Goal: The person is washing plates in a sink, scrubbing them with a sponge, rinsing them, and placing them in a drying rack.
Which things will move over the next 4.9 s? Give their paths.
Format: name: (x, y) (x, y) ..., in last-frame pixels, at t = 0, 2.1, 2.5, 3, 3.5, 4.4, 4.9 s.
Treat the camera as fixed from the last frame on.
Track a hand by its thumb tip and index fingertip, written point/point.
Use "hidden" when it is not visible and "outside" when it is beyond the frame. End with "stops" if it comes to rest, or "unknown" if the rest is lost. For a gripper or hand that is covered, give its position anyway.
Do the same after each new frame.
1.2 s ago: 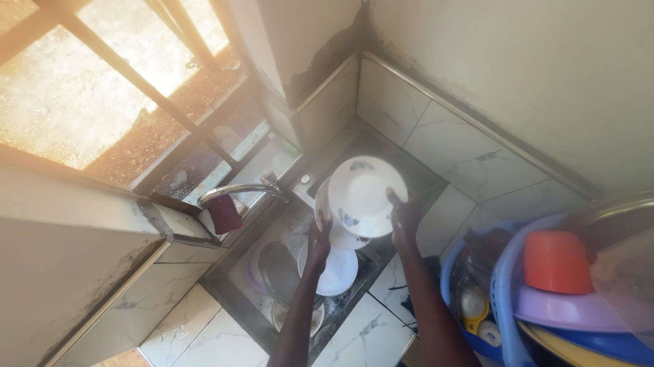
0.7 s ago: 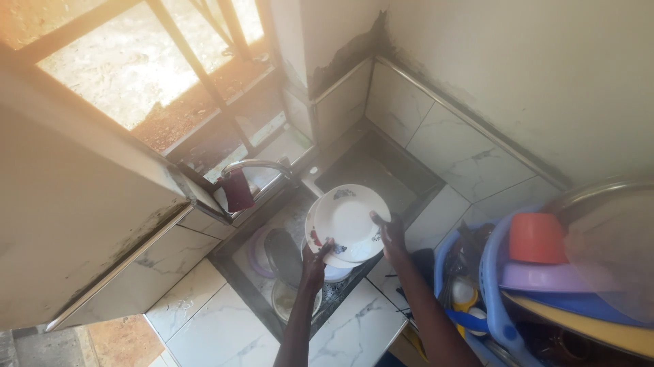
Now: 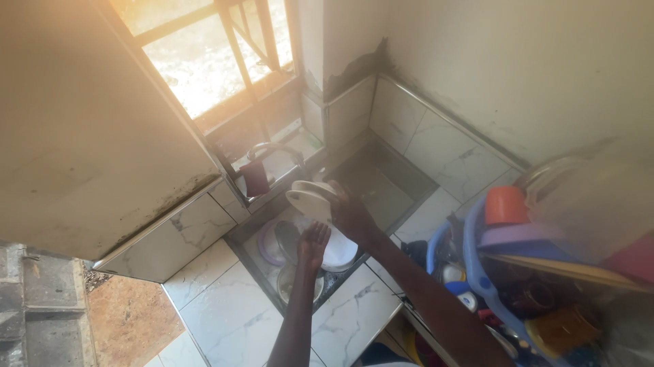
stack of white floral plates: (313, 201) outside outside outside outside outside hidden
left hand: (313, 225)/(317, 222) (370, 357)/(364, 339) outside outside outside outside outside
right hand: (327, 209)/(319, 189) outside outside outside outside outside outside

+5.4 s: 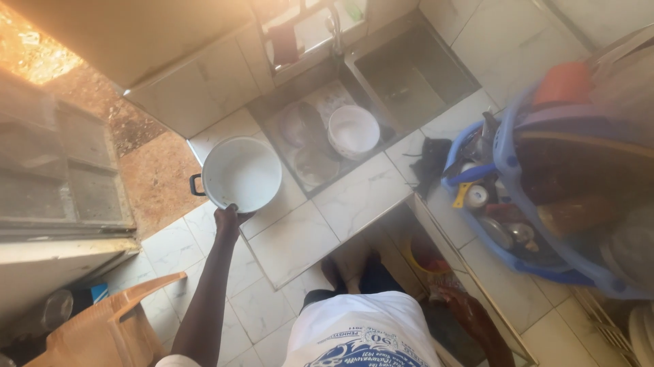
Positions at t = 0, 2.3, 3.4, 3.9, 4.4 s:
white pot with black handle: (241, 175) (243, 188) (234, 157) stops
maroon scouring pad: (283, 44) (321, 77) (327, 108) (317, 102) (322, 100)
left hand: (237, 207)/(232, 198) (235, 204)/(225, 205) (313, 106)/(302, 109) (314, 93)/(323, 91) (307, 115)/(313, 103)
right hand: (448, 296)/(439, 287) (319, 74)/(313, 72) (321, 109)/(328, 96) (311, 103)/(312, 97) (315, 105)/(311, 103)

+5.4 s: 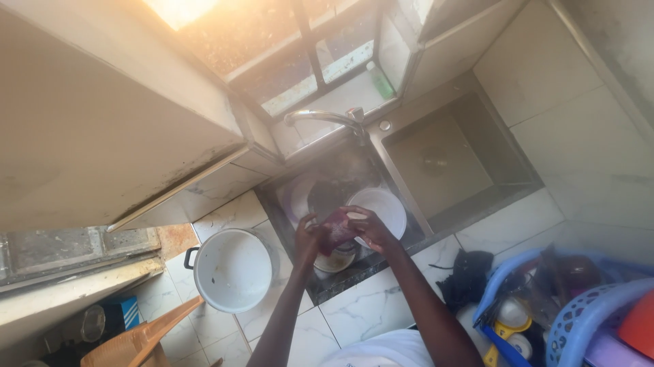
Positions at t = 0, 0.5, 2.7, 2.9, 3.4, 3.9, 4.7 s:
maroon scouring pad: (336, 228) (320, 234) (361, 222) (370, 192) (331, 236) (320, 233) (325, 215)
small bar of soap: (356, 215) (331, 237) (291, 126) stops
white bowl with pink polka dots: (379, 213) (379, 213) (362, 209) (356, 188) (342, 206) (331, 212) (325, 202)
left hand: (331, 224)/(316, 212) (304, 205)/(326, 206) (315, 252)/(319, 242) (316, 247)/(323, 238) (326, 197)/(306, 193) (308, 203)/(302, 191) (302, 201)/(293, 187)
right hand: (341, 224)/(338, 208) (321, 226)/(315, 222) (354, 207)/(354, 203) (355, 183)/(358, 170) (328, 241)/(326, 232) (303, 226)/(304, 217) (315, 224)/(312, 214)

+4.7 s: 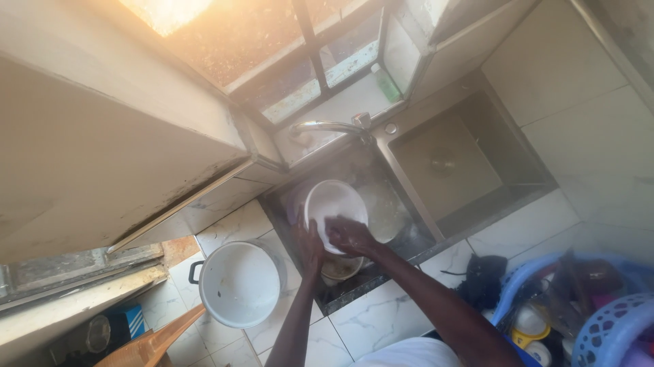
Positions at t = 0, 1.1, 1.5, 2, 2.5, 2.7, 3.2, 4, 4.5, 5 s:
maroon scouring pad: (335, 226) (337, 239) (343, 239) (321, 255) (322, 287) (334, 270) (322, 312) (330, 300) (322, 293) (330, 288)
white bowl with pink polka dots: (336, 214) (323, 210) (342, 218) (342, 232) (326, 255) (327, 259) (342, 268) (323, 271) (322, 268) (317, 293)
left hand: (312, 215)/(301, 200) (344, 226)/(303, 204) (350, 227)/(309, 207) (294, 242)/(298, 234) (297, 255)/(283, 238) (314, 264)/(283, 241) (303, 278)/(305, 259) (282, 266)/(282, 243) (286, 258)/(280, 245) (299, 297)/(269, 267)
right hand: (326, 237)/(322, 226) (337, 230)/(330, 227) (333, 250)/(338, 236) (316, 261)/(311, 254) (315, 316)/(309, 280) (327, 286)/(326, 275) (319, 320)/(317, 307) (331, 311)/(331, 310) (312, 315)/(313, 291) (322, 295)/(316, 282)

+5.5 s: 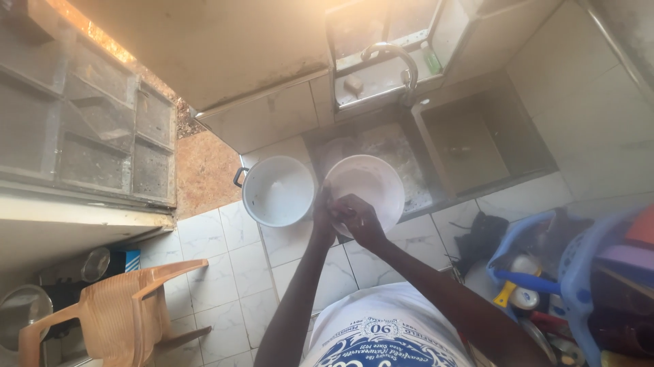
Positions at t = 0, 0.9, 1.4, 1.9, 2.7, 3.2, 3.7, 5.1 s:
maroon scouring pad: (340, 211) (373, 197) (358, 211) (360, 210) (335, 228) (334, 221) (350, 216) (334, 232)
white bowl with pink polka dots: (364, 194) (359, 188) (349, 192) (349, 194) (357, 199) (353, 188) (343, 185) (349, 199)
left hand: (326, 183)/(330, 179) (338, 171)/(325, 163) (322, 181)/(307, 172) (330, 174)/(312, 165) (317, 190)/(332, 189) (314, 176)/(325, 174) (322, 161)/(319, 158) (311, 189)/(307, 181)
right hand: (337, 216)/(335, 214) (360, 220)/(355, 212) (344, 235)/(341, 215) (355, 226)/(351, 218) (330, 231)/(331, 231) (332, 225)/(331, 223) (347, 226)/(341, 220) (334, 241)/(327, 236)

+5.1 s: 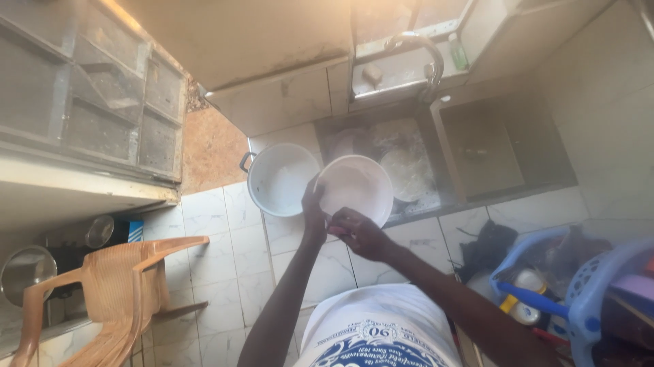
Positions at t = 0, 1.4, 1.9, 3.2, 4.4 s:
maroon scouring pad: (336, 226) (362, 219) (348, 225) (358, 176) hidden
white bowl with pink polka dots: (355, 194) (351, 195) (359, 196) (364, 188) (377, 157)
left hand: (317, 181)/(313, 171) (336, 166)/(326, 163) (328, 183)/(323, 180) (337, 163)/(333, 163) (365, 144)/(364, 157)
right hand: (336, 236)/(329, 230) (356, 233)/(356, 231) (347, 236)/(343, 227) (356, 202)/(355, 198) (414, 201)/(413, 192)

